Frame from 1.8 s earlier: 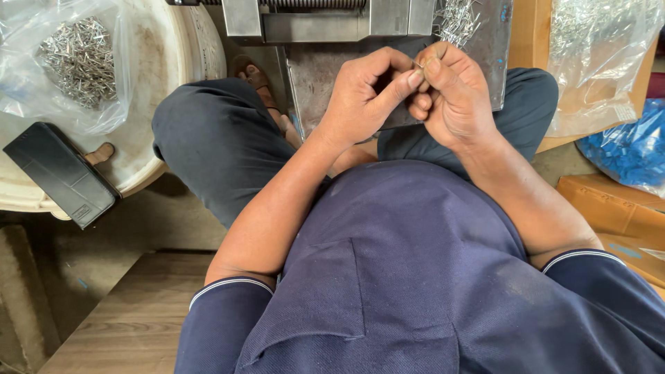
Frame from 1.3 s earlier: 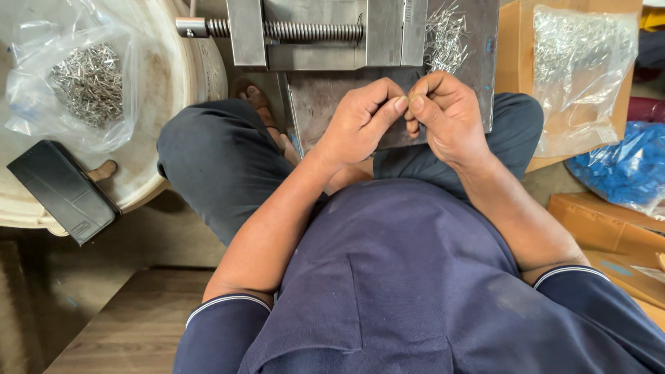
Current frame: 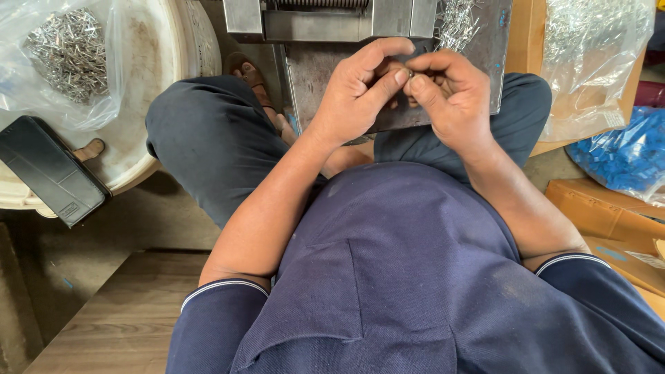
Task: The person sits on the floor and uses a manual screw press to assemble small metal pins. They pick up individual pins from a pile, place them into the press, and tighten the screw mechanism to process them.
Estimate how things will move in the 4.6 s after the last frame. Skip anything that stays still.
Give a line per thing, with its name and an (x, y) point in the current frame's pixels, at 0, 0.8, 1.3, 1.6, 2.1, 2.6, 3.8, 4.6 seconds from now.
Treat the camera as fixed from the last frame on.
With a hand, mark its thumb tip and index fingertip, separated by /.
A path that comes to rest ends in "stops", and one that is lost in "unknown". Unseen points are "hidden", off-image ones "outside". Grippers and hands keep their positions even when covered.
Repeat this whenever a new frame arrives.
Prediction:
small metal pin: (410, 73) (441, 11) outside outside (380, 78) (383, 81) outside outside
left hand: (404, 75)/(412, 52) (412, 83)/(409, 56) (412, 80)/(408, 58) (413, 81)/(409, 60) (351, 48)/(360, 58) (379, 54)/(381, 63) (410, 85)/(401, 89) (416, 90)/(407, 86)
right hand: (416, 82)/(415, 66) (455, 9)/(461, 15) outside outside (430, 67)/(434, 58) (394, 89)/(396, 85) outside outside

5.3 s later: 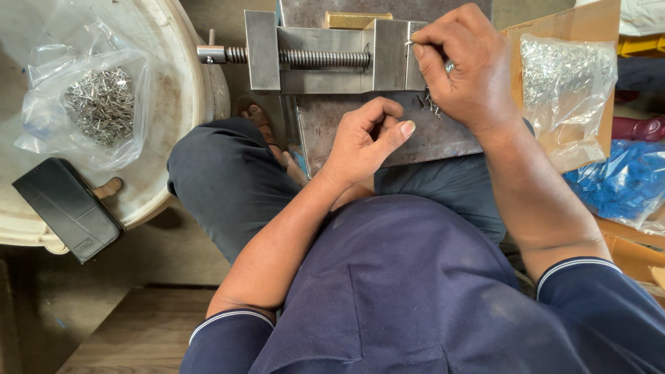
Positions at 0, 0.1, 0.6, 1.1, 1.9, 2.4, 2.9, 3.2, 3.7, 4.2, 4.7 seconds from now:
small metal pin: hidden hidden hidden hidden (441, 121) (423, 128) (409, 123) (412, 61) hidden hidden hidden
left hand: (413, 126)/(403, 122) (409, 125)/(400, 121) (398, 127)/(390, 125) (403, 143)/(398, 142) (399, 117)/(396, 119) (417, 135)/(417, 117) (398, 121)/(402, 135) (406, 129)/(405, 134) (411, 130)/(406, 132) (402, 121)/(398, 124) (409, 125)/(403, 125)
right hand: (425, 45)/(427, 43) (434, 54)/(435, 51) (439, 118)/(449, 110) (421, 134)/(422, 124) (441, 124)/(442, 119) (434, 129)/(434, 128) (416, 124)/(423, 120) (425, 64)/(430, 62) (433, 66)/(431, 58) (429, 134)/(432, 130) (424, 133)/(430, 130)

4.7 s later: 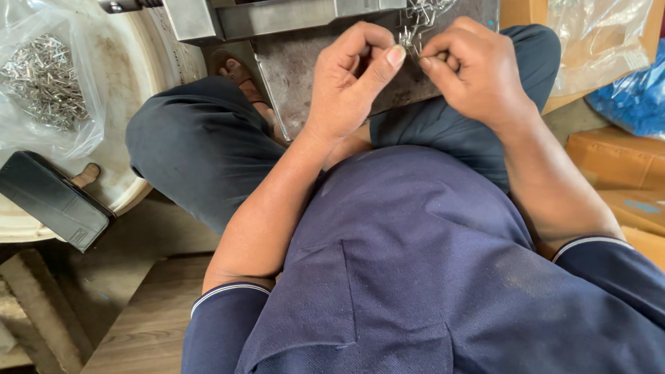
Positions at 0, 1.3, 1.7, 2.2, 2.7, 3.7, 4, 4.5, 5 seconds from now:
small metal pin: (418, 54) (410, 10) outside hidden hidden hidden hidden hidden hidden
small metal pin: hidden hidden hidden hidden (396, 45) outside hidden hidden hidden
left hand: (399, 54)/(393, 55) (395, 55)/(392, 78) (392, 50)/(389, 74) (388, 48)/(390, 73) (384, 47)/(391, 70) (392, 50)/(389, 61) (390, 48)/(387, 60) (377, 42)/(377, 54) (383, 46)/(380, 56)
right hand: (425, 63)/(433, 58) (423, 2)/(429, 5) outside outside (401, 42)/(408, 37) outside outside (433, 46)/(434, 39) (409, 63)/(412, 48)

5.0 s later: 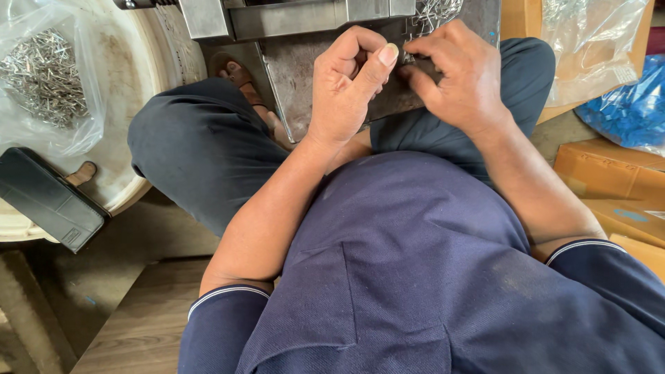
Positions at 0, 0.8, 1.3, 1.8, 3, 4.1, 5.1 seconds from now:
small metal pin: hidden (421, 59) (416, 58) (424, 21) hidden hidden hidden
left hand: (390, 51)/(386, 61) (413, 69)/(414, 57) (406, 58)/(410, 70) (400, 53)/(403, 66) (394, 43)/(396, 58) (393, 49)/(393, 64) (399, 55)/(407, 66)
right hand: (412, 70)/(415, 55) (446, 49)/(437, 56) (434, 56)/(422, 59) (436, 19)/(440, 15) outside (412, 52)/(428, 54) (433, 25)/(441, 25)

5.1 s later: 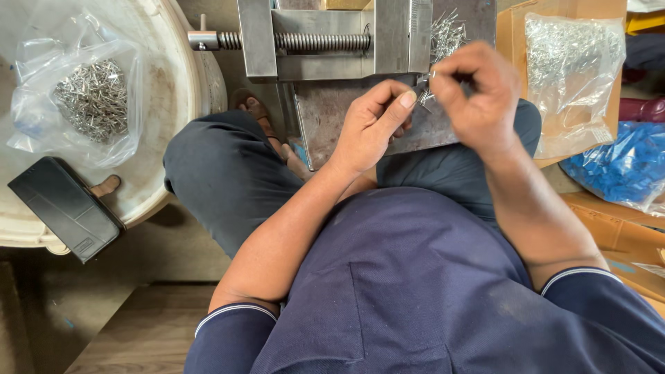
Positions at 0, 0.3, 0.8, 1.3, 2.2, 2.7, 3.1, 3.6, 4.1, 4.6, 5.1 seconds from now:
small metal pin: (426, 77) (422, 30) (413, 34) (416, 29) hidden hidden hidden hidden hidden hidden hidden
small metal pin: hidden hidden hidden hidden hidden hidden hidden (421, 109) (434, 133) (441, 130) (431, 43)
left hand: (406, 98)/(412, 107) (411, 102)/(410, 108) (414, 104)/(411, 109) (416, 106)/(413, 111) (398, 95)/(399, 103) (404, 95)/(403, 102) (409, 102)/(409, 103) (412, 106)/(413, 122) outside outside (439, 3)/outside
right hand: (434, 77)/(441, 77) (432, 30)/(439, 28) (426, 33)/(431, 33) (427, 29)/(430, 29) (437, 93)/(437, 90) (417, 110)/(418, 105) (419, 112)/(423, 110) (424, 119)/(425, 104) (442, 127)/(441, 124) (453, 126)/(451, 125) (441, 42)/(449, 41)

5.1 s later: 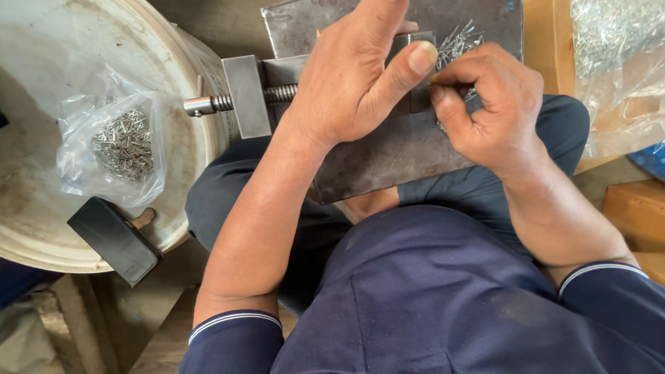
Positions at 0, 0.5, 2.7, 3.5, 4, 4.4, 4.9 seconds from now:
small metal pin: (429, 84) (417, 73) hidden hidden hidden hidden hidden
left hand: (424, 59)/outside (412, 36)/outside unknown
right hand: (440, 82)/(447, 82) (436, 69)/(438, 71) (442, 126)/(444, 117) (455, 111)/(462, 113) (456, 13)/(466, 9) (472, 16)/(482, 9) (504, 14)/(519, 6)

